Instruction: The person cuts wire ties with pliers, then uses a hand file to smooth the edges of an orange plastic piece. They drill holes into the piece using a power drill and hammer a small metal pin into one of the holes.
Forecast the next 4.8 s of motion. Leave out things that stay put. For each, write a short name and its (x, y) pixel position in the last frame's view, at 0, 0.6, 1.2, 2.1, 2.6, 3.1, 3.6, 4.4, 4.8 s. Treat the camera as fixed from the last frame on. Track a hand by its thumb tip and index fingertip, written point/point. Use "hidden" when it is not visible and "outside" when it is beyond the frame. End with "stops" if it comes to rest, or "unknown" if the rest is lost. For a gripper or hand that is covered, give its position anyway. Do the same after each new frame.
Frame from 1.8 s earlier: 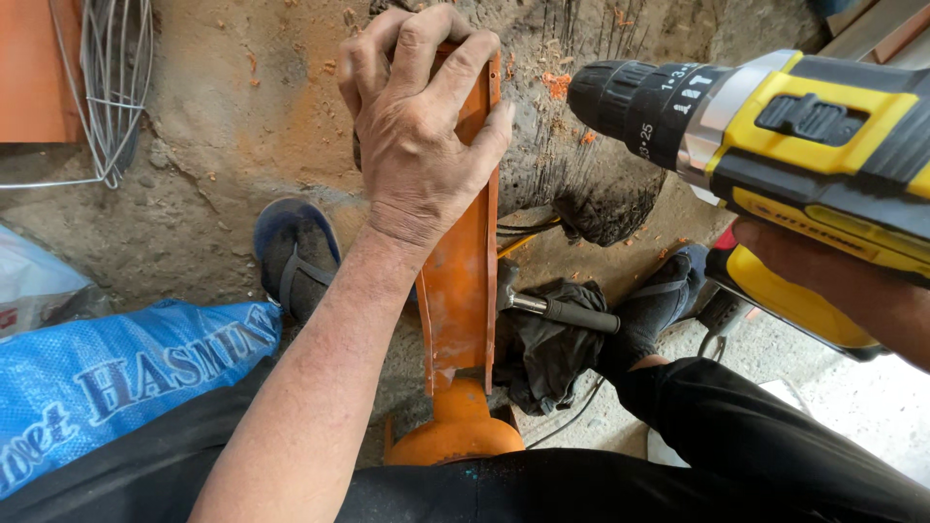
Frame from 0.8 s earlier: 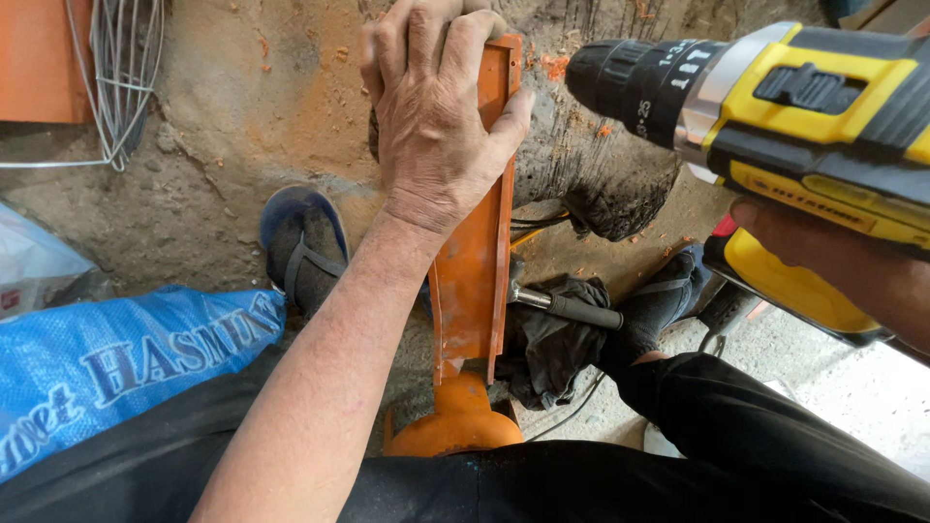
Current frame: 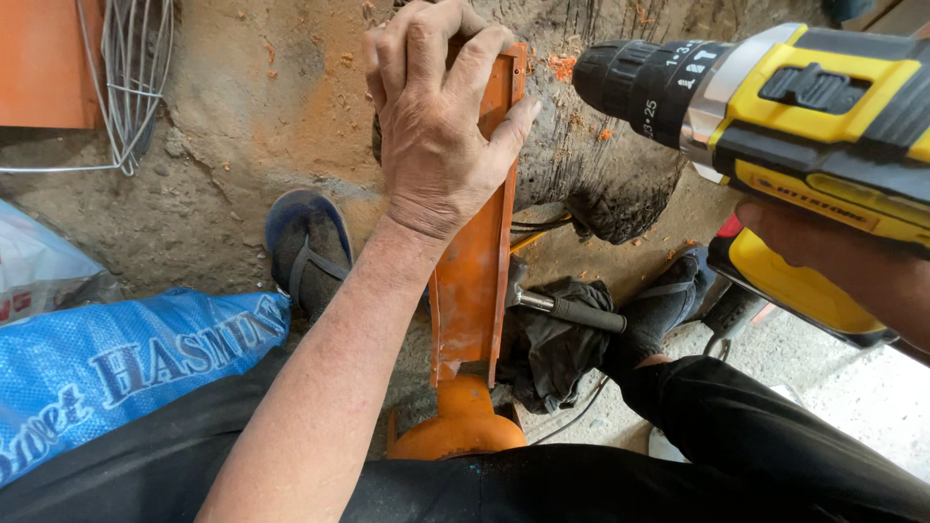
orange plastic sheath panel: (471, 250) (464, 252) (465, 252) (466, 266) (471, 261) (463, 258) (456, 264) (414, 208) (446, 215)
thin L-shaped orange plastic strip: (509, 211) (495, 213) (495, 216) (494, 224) (495, 220) (487, 225) (481, 229) (517, 40) (541, 26)
yellow and black cordless drill: (796, 134) (789, 134) (797, 124) (778, 142) (773, 135) (773, 138) (777, 127) (762, 153) (746, 128)
left hand: (525, 106)/(500, 46) (516, 101)/(499, 38) (528, 117)/(501, 31) (509, 97)/(488, 24) (513, 92)/(491, 25) (515, 85)/(508, 15) (518, 84)/(508, 18) (554, 114)/(532, 86) (557, 120)/(556, 84)
right hand: (749, 217)/(747, 162) (735, 216)/(736, 169) (729, 217)/(731, 175) (732, 219)/(739, 185) (717, 226)/(732, 199) (715, 217)/(723, 187) (722, 213)/(740, 211) (768, 84)/(743, 77) (762, 7)/(755, 20)

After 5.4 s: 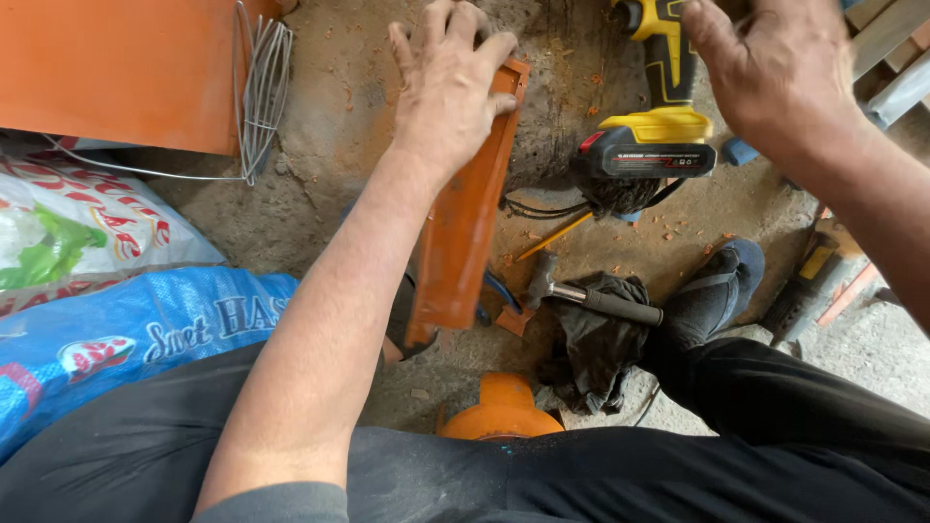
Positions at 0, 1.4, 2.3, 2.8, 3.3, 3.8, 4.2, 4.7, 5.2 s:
orange plastic sheath panel: (468, 203) (457, 310) (453, 272) (450, 278) (438, 282) (422, 276) (405, 287) (473, 253) (491, 240)
thin L-shaped orange plastic strip: (501, 167) (498, 261) (508, 228) (512, 230) (477, 246) (449, 242) (436, 261) (501, 227) (522, 192)
left hand: (513, 110)/(506, 42) (389, 250)/(384, 208) (404, 217)/(404, 171) (397, 226)/(395, 148) (355, 194)/(378, 147) (319, 170)/(341, 164) (342, 166)/(330, 188) (269, 192)/(388, 178) (383, 183)/(395, 139)
right hand: (684, 28)/(709, 20) (483, 280)/(478, 263) (503, 264)/(514, 215) (509, 263)/(518, 221) (490, 272)/(496, 240) (470, 269)/(471, 246) (447, 284)/(446, 253) (527, 245)/(518, 209) (535, 215)/(531, 183)

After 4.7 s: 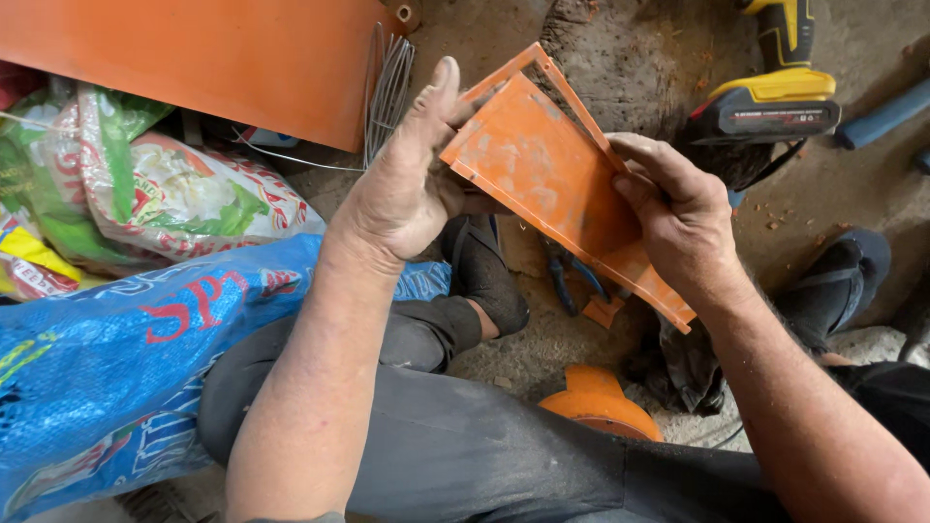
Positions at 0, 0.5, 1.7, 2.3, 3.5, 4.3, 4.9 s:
orange plastic sheath panel: (570, 192) (584, 190) (570, 183) (578, 161) (591, 188) (579, 172) (609, 158)
thin L-shaped orange plastic strip: (603, 145) (615, 143) (654, 115) (607, 135) (609, 155) (622, 167) (640, 140)
left hand: (441, 80)/(515, 95) (499, 128)/(508, 99) (508, 100)/(485, 43) (522, 98)/(519, 50) (531, 95)/(536, 85) (495, 57)/(498, 46) (527, 49)/(541, 30)
right hand: (620, 184)/(614, 147) (624, 174)/(622, 142) (650, 157)/(651, 122) (618, 170)/(616, 144) (620, 177)/(628, 169) (709, 293)/(718, 289) (725, 164)/(722, 160)

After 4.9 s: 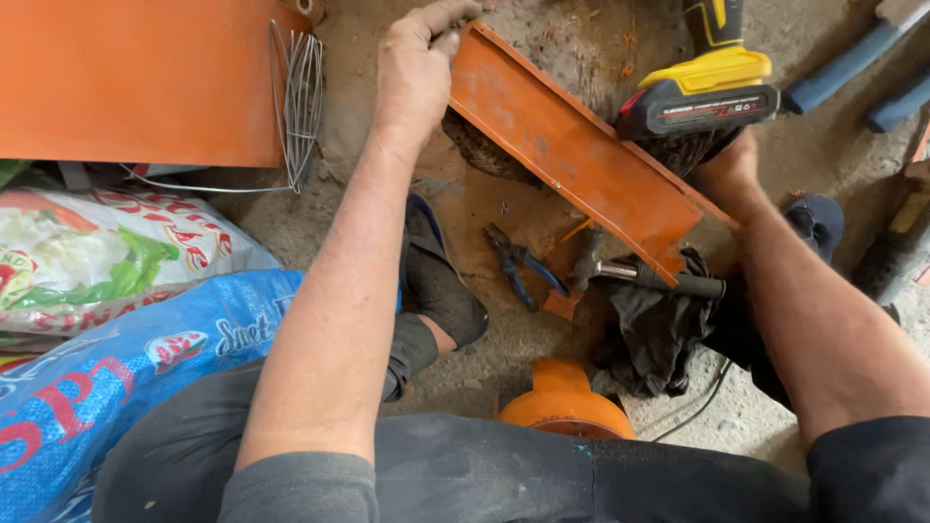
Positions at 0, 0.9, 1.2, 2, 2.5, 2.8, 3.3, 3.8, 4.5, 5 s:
orange plastic sheath panel: (567, 148) (552, 139) (565, 141) (570, 171) (575, 174) (575, 176) (575, 173) (569, 172) (572, 179) (577, 181)
thin L-shaped orange plastic strip: (599, 125) (512, 56) (602, 126) (621, 124) (622, 128) (618, 129) (634, 140) (612, 131) (615, 132) (619, 134)
machete with blue handle: (683, 163) (665, 165) (641, 195) (621, 167) (621, 168) (622, 172) (625, 174) (611, 169) (615, 174) (621, 175)
left hand: (457, 29)/(470, 5) (452, 37)/(446, 50) (460, 34)/(456, 41) (455, 40)/(456, 32) (464, 41)/(464, 21) (467, 43)/(466, 27) (481, 39)/(473, 36) (462, 41)/(474, 28) (465, 46)/(482, 23) (465, 49)/(482, 26)
right hand: (697, 125)/(694, 119) (783, 276)/(802, 269) (769, 278)/(787, 262) (746, 279)/(780, 254) (740, 282)/(772, 257) (737, 281)/(768, 256) (737, 288)/(765, 260) (725, 279)/(750, 247) (727, 279)/(751, 249) (739, 281)/(766, 253)

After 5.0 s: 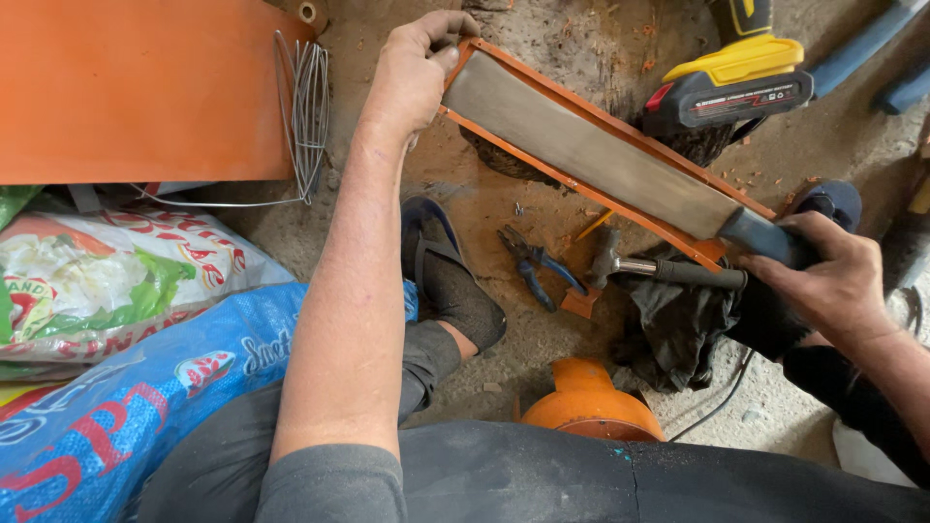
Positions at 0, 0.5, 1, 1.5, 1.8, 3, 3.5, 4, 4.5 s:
orange plastic sheath panel: (578, 174) (573, 155) (583, 131) (580, 120) (544, 105) (542, 159) (524, 153) stops
thin L-shaped orange plastic strip: (618, 125) (603, 132) (617, 121) (615, 110) (548, 42) (517, 60) (618, 175) (620, 189) (615, 182)
machete with blue handle: (622, 166) (915, 83) (854, 35) (779, 159) stops
left hand: (459, 49)/(475, 25) (460, 45)/(479, 22) (484, 34)/(509, 8) (503, 26)/(529, 9) (511, 36)/(538, 16) (504, 56)/(504, 46) (502, 59)/(502, 44) (502, 62)/(503, 51) (501, 63)/(502, 54)
right hand: (747, 264)/(772, 234) (876, 197)/(862, 200) (823, 166)/(842, 167) (822, 70)/(834, 54) (552, 56)/(559, 30) (532, 73)/(532, 62) (524, 80)/(520, 67) (526, 82)/(526, 72) (521, 80)/(527, 76)

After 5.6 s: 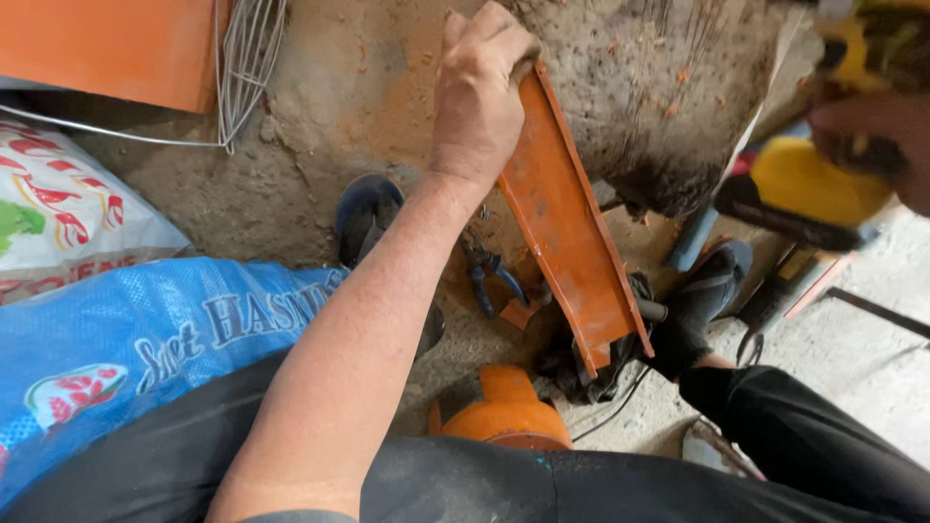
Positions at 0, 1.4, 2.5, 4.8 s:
yellow and black cordless drill: (843, 116) (715, 61) (699, 63) (772, 126)
left hand: (527, 51)/(538, 46) (522, 59)/(537, 50) (517, 62)/(521, 63) unknown
right hand: (781, 97)/(786, 86) (696, 113)/(686, 76) (693, 115)/(682, 65) (725, 131)/(717, 104)

